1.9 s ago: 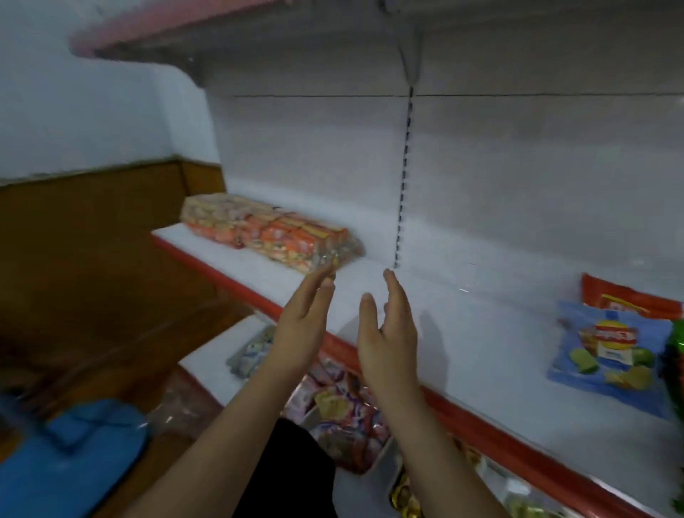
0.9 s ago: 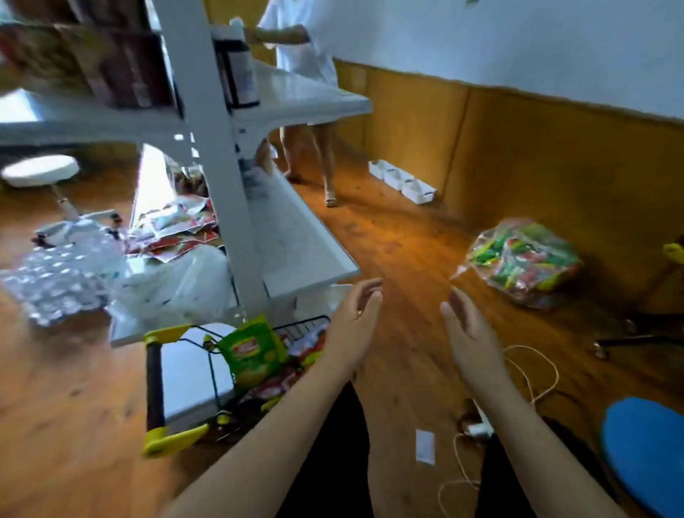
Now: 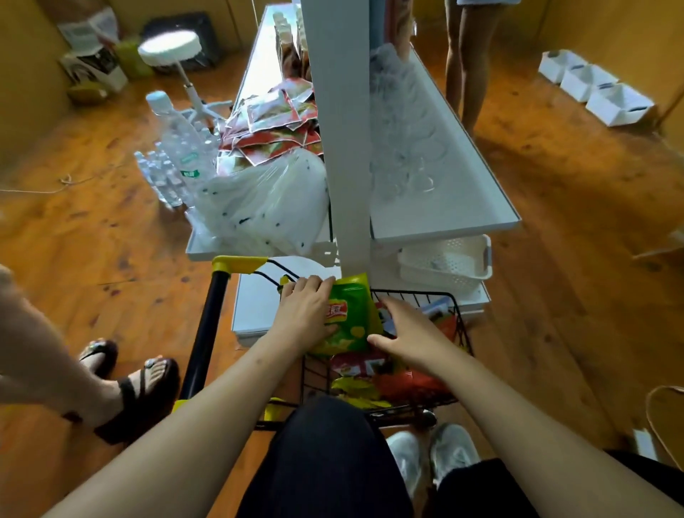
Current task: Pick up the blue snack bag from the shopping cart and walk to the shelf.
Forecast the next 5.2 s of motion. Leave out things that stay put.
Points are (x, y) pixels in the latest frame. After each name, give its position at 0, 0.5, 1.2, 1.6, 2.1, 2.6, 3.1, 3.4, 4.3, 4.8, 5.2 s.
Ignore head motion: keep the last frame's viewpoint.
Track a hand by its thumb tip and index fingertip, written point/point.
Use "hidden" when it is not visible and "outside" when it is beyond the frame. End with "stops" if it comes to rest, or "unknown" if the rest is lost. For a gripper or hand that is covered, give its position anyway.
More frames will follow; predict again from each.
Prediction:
green and yellow snack bags: (344, 315) (347, 320) (362, 269) (444, 275) hidden hidden hidden hidden hidden hidden hidden
left hand: (340, 321)/(332, 273) (342, 320)/(339, 293) (359, 264)/(350, 259) (446, 271)/(420, 249) unknown
right hand: (365, 334)/(371, 300) (346, 349)/(357, 298) (380, 284)/(378, 272) (442, 278)/(444, 263) unknown

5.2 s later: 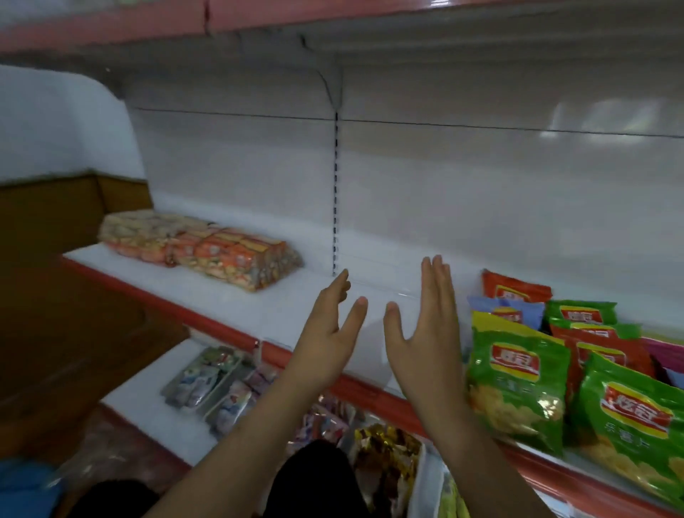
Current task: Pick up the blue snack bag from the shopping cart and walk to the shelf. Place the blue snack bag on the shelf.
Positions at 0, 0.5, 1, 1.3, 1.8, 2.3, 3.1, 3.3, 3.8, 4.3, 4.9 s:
left hand: (363, 294)/(346, 265) outside unknown
right hand: (392, 300)/(428, 255) outside unknown

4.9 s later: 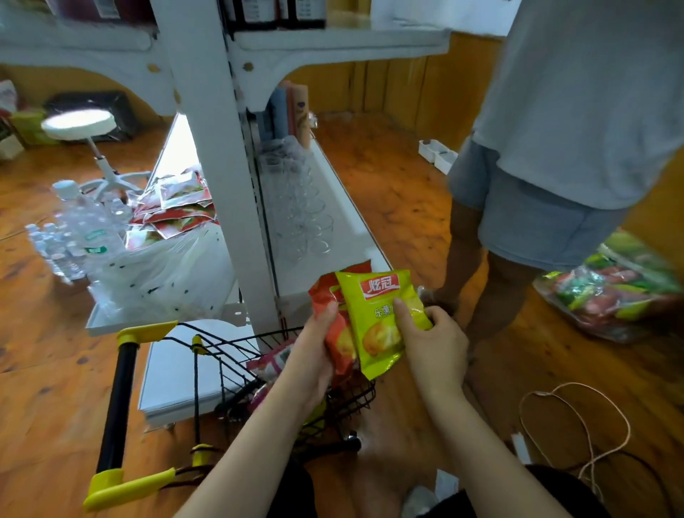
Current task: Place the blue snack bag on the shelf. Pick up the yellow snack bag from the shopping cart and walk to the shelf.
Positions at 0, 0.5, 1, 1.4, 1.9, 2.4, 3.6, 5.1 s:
yellow and orange snack bags: (371, 318) outside hidden hidden hidden hidden hidden hidden
left hand: (347, 305)/(349, 305) outside unknown
right hand: (398, 297)/(410, 323) outside unknown

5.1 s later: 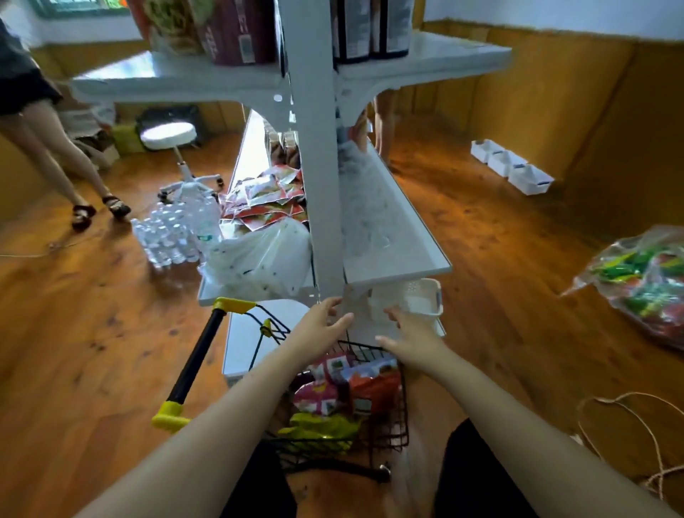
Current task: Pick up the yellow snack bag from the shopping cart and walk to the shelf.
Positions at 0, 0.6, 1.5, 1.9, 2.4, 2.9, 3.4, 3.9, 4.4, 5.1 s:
blue and orange snack bags: (373, 385) (373, 385) (345, 356) (344, 322) (408, 297) outside hidden hidden hidden hidden
small shopping cart with yellow and black handle: (305, 390) (283, 391) (284, 401) stops
left hand: (354, 313)/(342, 298) (328, 373)/(325, 378) (336, 357)/(334, 352) (326, 293)/(333, 295) (374, 264)/(347, 249) outside/(539, 248) unknown
right hand: (373, 337)/(383, 308) (349, 404)/(351, 388) (348, 338)/(361, 343) (402, 276)/(363, 295) (392, 283)/(430, 259) outside/(667, 285) unknown

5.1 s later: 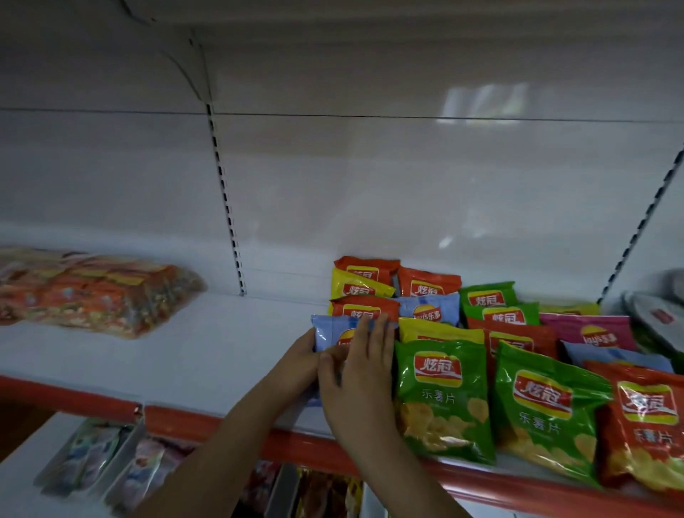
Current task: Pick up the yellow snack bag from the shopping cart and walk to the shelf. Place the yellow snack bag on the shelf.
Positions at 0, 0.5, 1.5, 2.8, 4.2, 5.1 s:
left hand: (347, 347)/(355, 340) (325, 343)/(316, 360) unknown
right hand: (330, 342)/(375, 307) (315, 343)/(361, 310) unknown

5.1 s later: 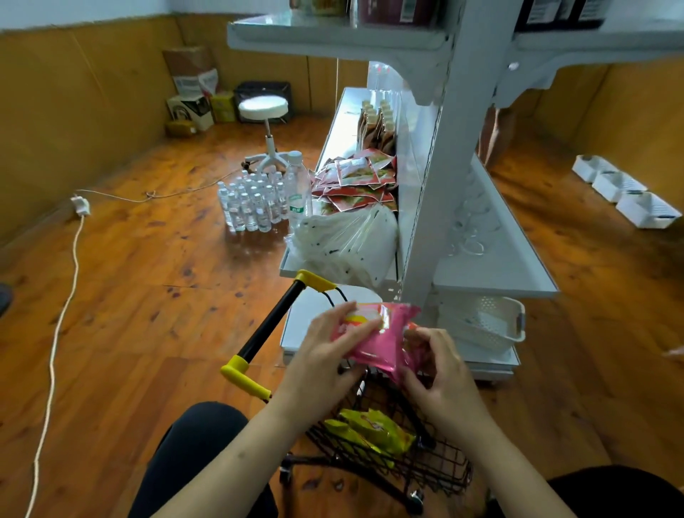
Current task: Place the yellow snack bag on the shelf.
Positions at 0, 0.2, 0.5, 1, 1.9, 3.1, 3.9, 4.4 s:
pink snack bags: (379, 337) (381, 348) (375, 350) (469, 401) hidden hidden hidden hidden
left hand: (371, 363)/(378, 317) (358, 328)/(376, 324) (371, 344)/(355, 331) (458, 413)/(441, 363) unknown
right hand: (396, 366)/(401, 336) (402, 373)/(404, 342) (405, 371)/(399, 345) (486, 409)/(509, 311) unknown

